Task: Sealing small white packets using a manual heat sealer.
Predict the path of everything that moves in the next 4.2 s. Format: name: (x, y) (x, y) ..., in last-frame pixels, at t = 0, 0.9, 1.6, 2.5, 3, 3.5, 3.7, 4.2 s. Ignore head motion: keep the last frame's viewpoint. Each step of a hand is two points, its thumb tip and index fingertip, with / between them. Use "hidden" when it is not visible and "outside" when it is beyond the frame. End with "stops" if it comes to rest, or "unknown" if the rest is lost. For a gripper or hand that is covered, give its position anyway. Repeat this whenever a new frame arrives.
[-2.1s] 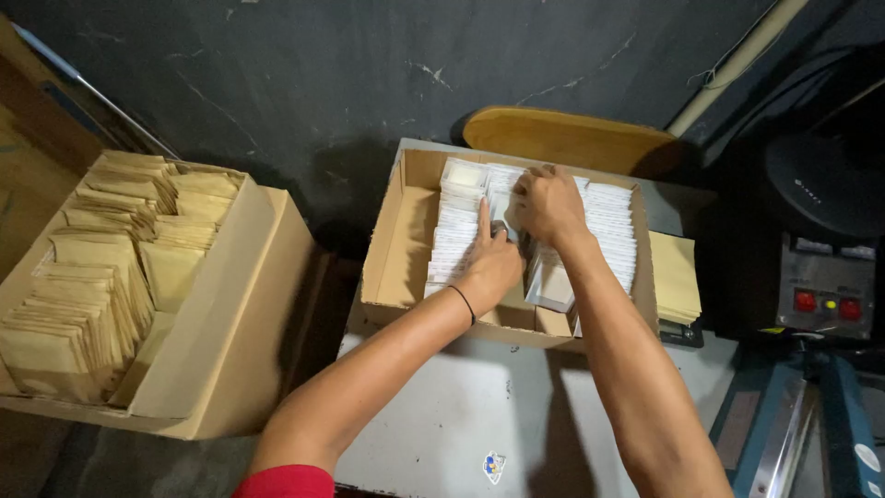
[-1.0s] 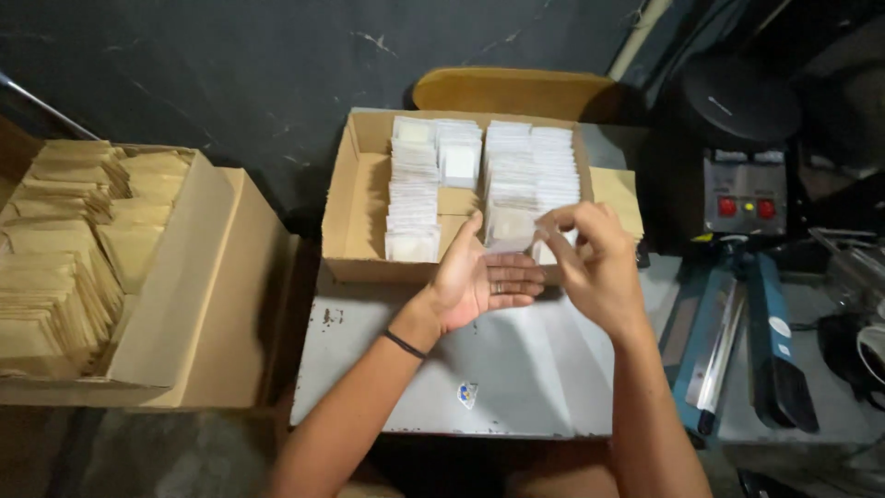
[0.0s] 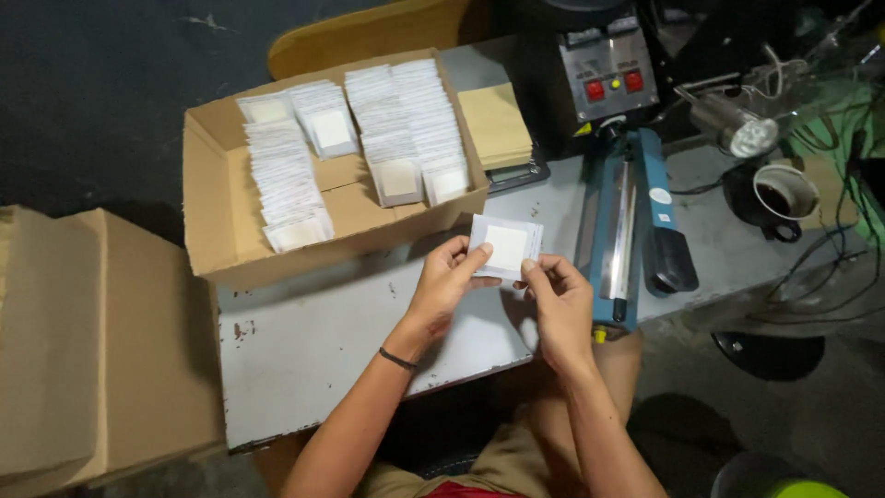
small white packet: (505, 248) (590, 224) (596, 228) (599, 229) (597, 230) (597, 230) (600, 233) (606, 234)
blue heat sealer lever with black handle: (660, 208) (660, 208) (660, 208) (660, 208) (645, 229) stops
left hand: (490, 246)/(490, 248) (582, 219)/(579, 228) (588, 229)/(585, 236) (588, 227)/(581, 241) (592, 229)/(590, 236) (589, 229)/(586, 236) (589, 224)/(590, 239) (582, 219)/(595, 236)
right hand: (528, 264)/(524, 267) (597, 308)/(663, 284) (591, 311)/(641, 289) (648, 305)/(737, 262) (610, 314)/(648, 290) (606, 311)/(648, 293) (601, 310)/(644, 296) (595, 304)/(645, 299)

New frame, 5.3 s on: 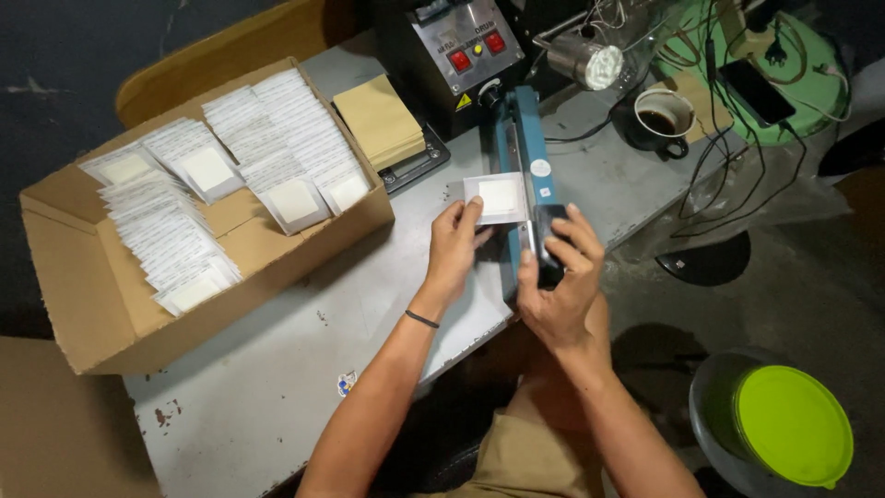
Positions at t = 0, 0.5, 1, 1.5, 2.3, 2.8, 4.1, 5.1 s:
small white packet: (495, 198) (490, 198) (444, 213) (396, 277) (369, 278) (277, 193) (297, 209) (302, 208)
blue heat sealer lever with black handle: (542, 178) (550, 153) stops
left hand: (481, 198)/(487, 216) (475, 200)/(480, 211) (428, 223)/(434, 230) (366, 251)/(367, 251) (297, 274)/(315, 280) (212, 220)/(208, 209) (243, 216)/(247, 223) (220, 223)/(208, 212)
right hand: (527, 250)/(548, 240) (551, 261)/(601, 258) (453, 236)/(472, 221) (380, 263)/(381, 262) (345, 285)/(357, 282) (250, 192)/(244, 179) (283, 184)/(284, 175) (195, 172)/(200, 168)

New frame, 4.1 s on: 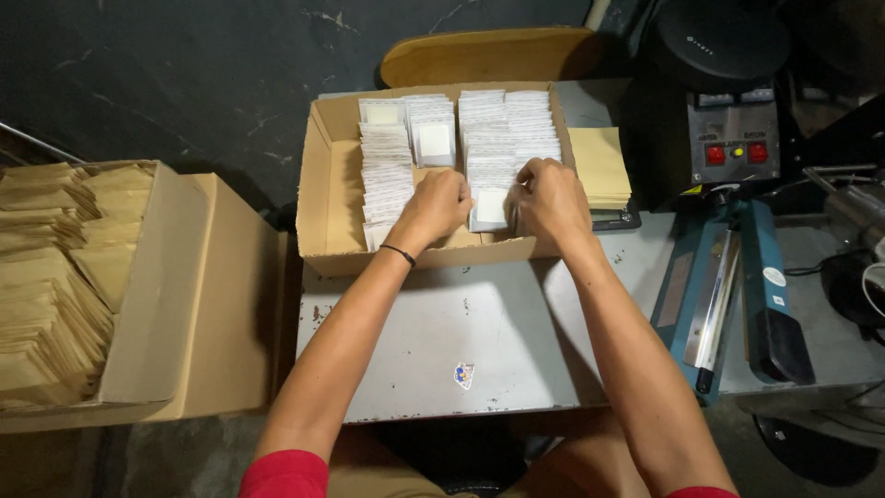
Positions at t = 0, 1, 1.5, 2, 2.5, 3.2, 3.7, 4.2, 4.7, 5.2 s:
small white packet: (436, 141) (436, 141) (437, 132) (437, 132) (445, 113) (536, 257) (595, 283) (618, 281) (671, 285) (678, 289)
left hand: (469, 200)/(468, 207) (444, 195)/(440, 182) (442, 172)/(433, 175) (438, 170)/(434, 175) (441, 145)/(441, 140) (525, 237)/(532, 255) (597, 275)/(591, 278) (627, 272)/(623, 282) (682, 280)/(673, 288) (689, 284)/(680, 292)
right hand: (518, 192)/(520, 184) (462, 153)/(464, 150) (443, 119)/(439, 112) (444, 119)/(440, 113) (451, 98)/(449, 96) (567, 263)/(567, 256) (629, 311)/(615, 316) (684, 344)/(666, 347) (685, 362)/(756, 368) (678, 362)/(741, 364)

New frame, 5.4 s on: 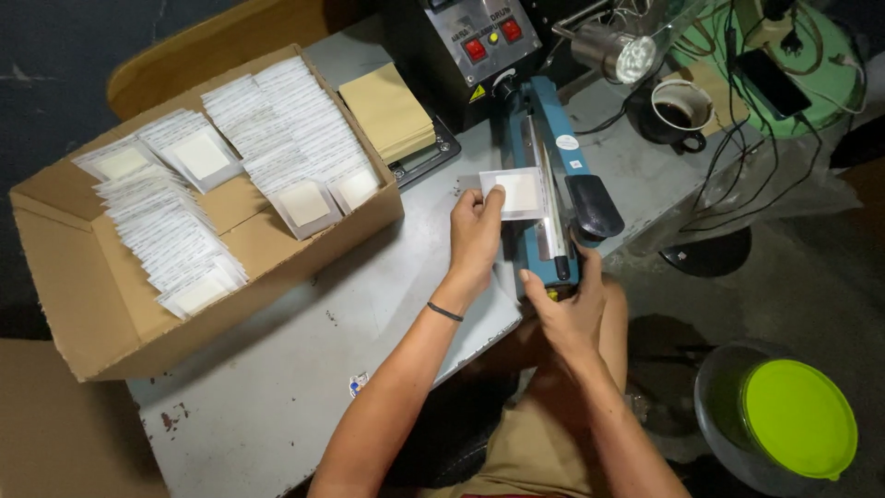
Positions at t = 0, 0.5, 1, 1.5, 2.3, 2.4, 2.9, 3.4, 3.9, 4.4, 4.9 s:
small white packet: (512, 194) (512, 194) (512, 195) (511, 195) (519, 197) (521, 197) (519, 196) (520, 196) (518, 202) (501, 197) (417, 246)
blue heat sealer lever with black handle: (570, 152) (570, 152) (567, 160) (558, 179) (558, 181) (559, 181) (559, 181) (559, 180) (572, 158) (567, 153) (567, 153)
left hand: (500, 190)/(501, 200) (498, 192)/(498, 202) (500, 191)/(501, 201) (498, 194)/(498, 202) (500, 194)/(504, 213) (497, 196)/(507, 212) (482, 191)/(510, 192) (499, 196)/(510, 206) (508, 203)/(508, 215) (488, 199)/(489, 206) (412, 259)/(407, 251)
right hand: (518, 274)/(568, 245) (540, 281)/(605, 229) (550, 265)/(588, 216) (543, 277)/(570, 247) (530, 274)/(571, 255) (531, 273)/(571, 255) (530, 269)/(571, 254) (534, 266)/(572, 255) (573, 238)/(603, 214) (510, 284)/(502, 301) (449, 234)/(444, 242)

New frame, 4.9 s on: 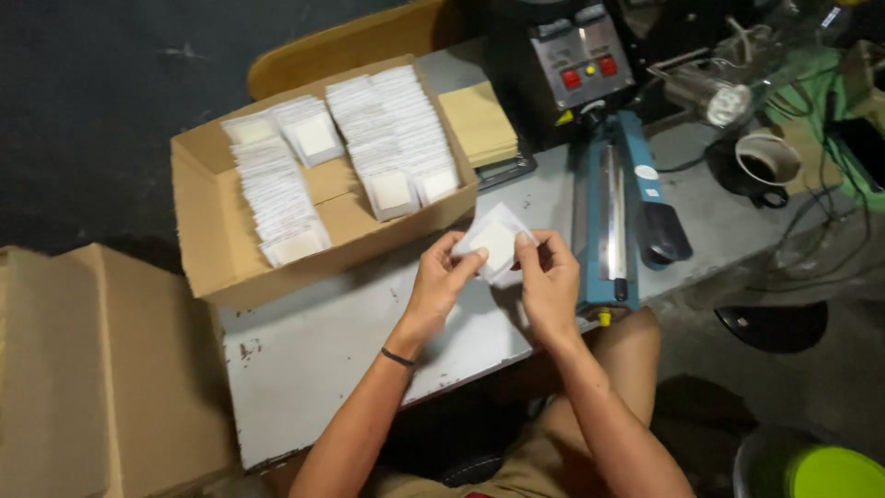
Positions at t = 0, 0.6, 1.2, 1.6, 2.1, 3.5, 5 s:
small white packet: (494, 242) (447, 295) (438, 281) (392, 181) (389, 197) stops
left hand: (488, 252)/(483, 245) (420, 274)/(425, 279) (400, 267)/(405, 272) (358, 198)/(354, 185) (358, 201)/(354, 201) (356, 202)/(351, 200) (325, 157)/(330, 159)
right hand: (525, 237)/(519, 244) (443, 278)/(445, 286) (420, 290)/(425, 272) (392, 183)/(393, 168) (392, 188)/(387, 179) (371, 209)/(378, 220) (334, 176)/(331, 173)

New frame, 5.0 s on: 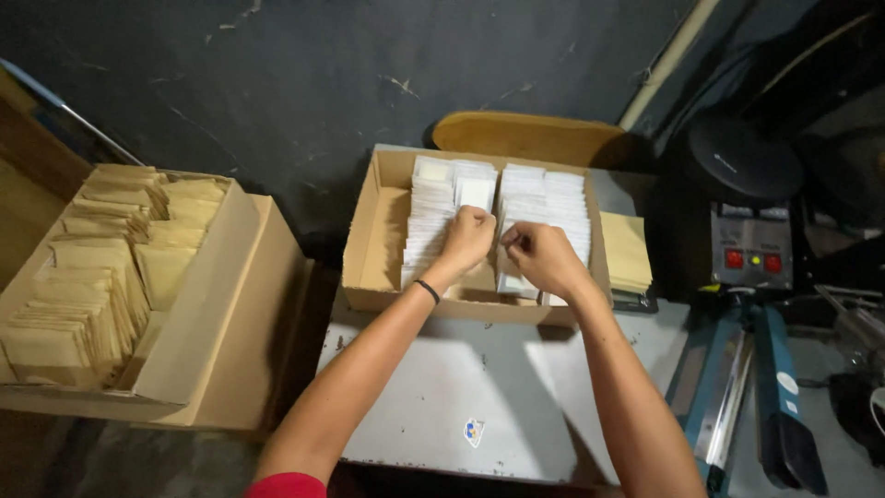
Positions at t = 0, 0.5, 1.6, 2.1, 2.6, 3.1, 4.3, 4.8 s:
small white packet: (474, 194) (471, 190) (472, 191) (491, 188) (546, 257) (609, 355) (696, 381) (700, 385)
left hand: (492, 223)/(491, 224) (480, 205)/(478, 211) (483, 214)/(471, 209) (461, 182)/(503, 201) (542, 256)/(533, 250) (613, 349)/(604, 349) (700, 376)/(690, 383) (710, 381)/(700, 389)
right hand: (509, 250)/(505, 245) (488, 186)/(481, 179) (483, 178)/(482, 170) (520, 169)/(519, 169) (609, 279)/(607, 271) (653, 381)/(640, 386) (695, 454)/(773, 451) (696, 456)/(769, 454)

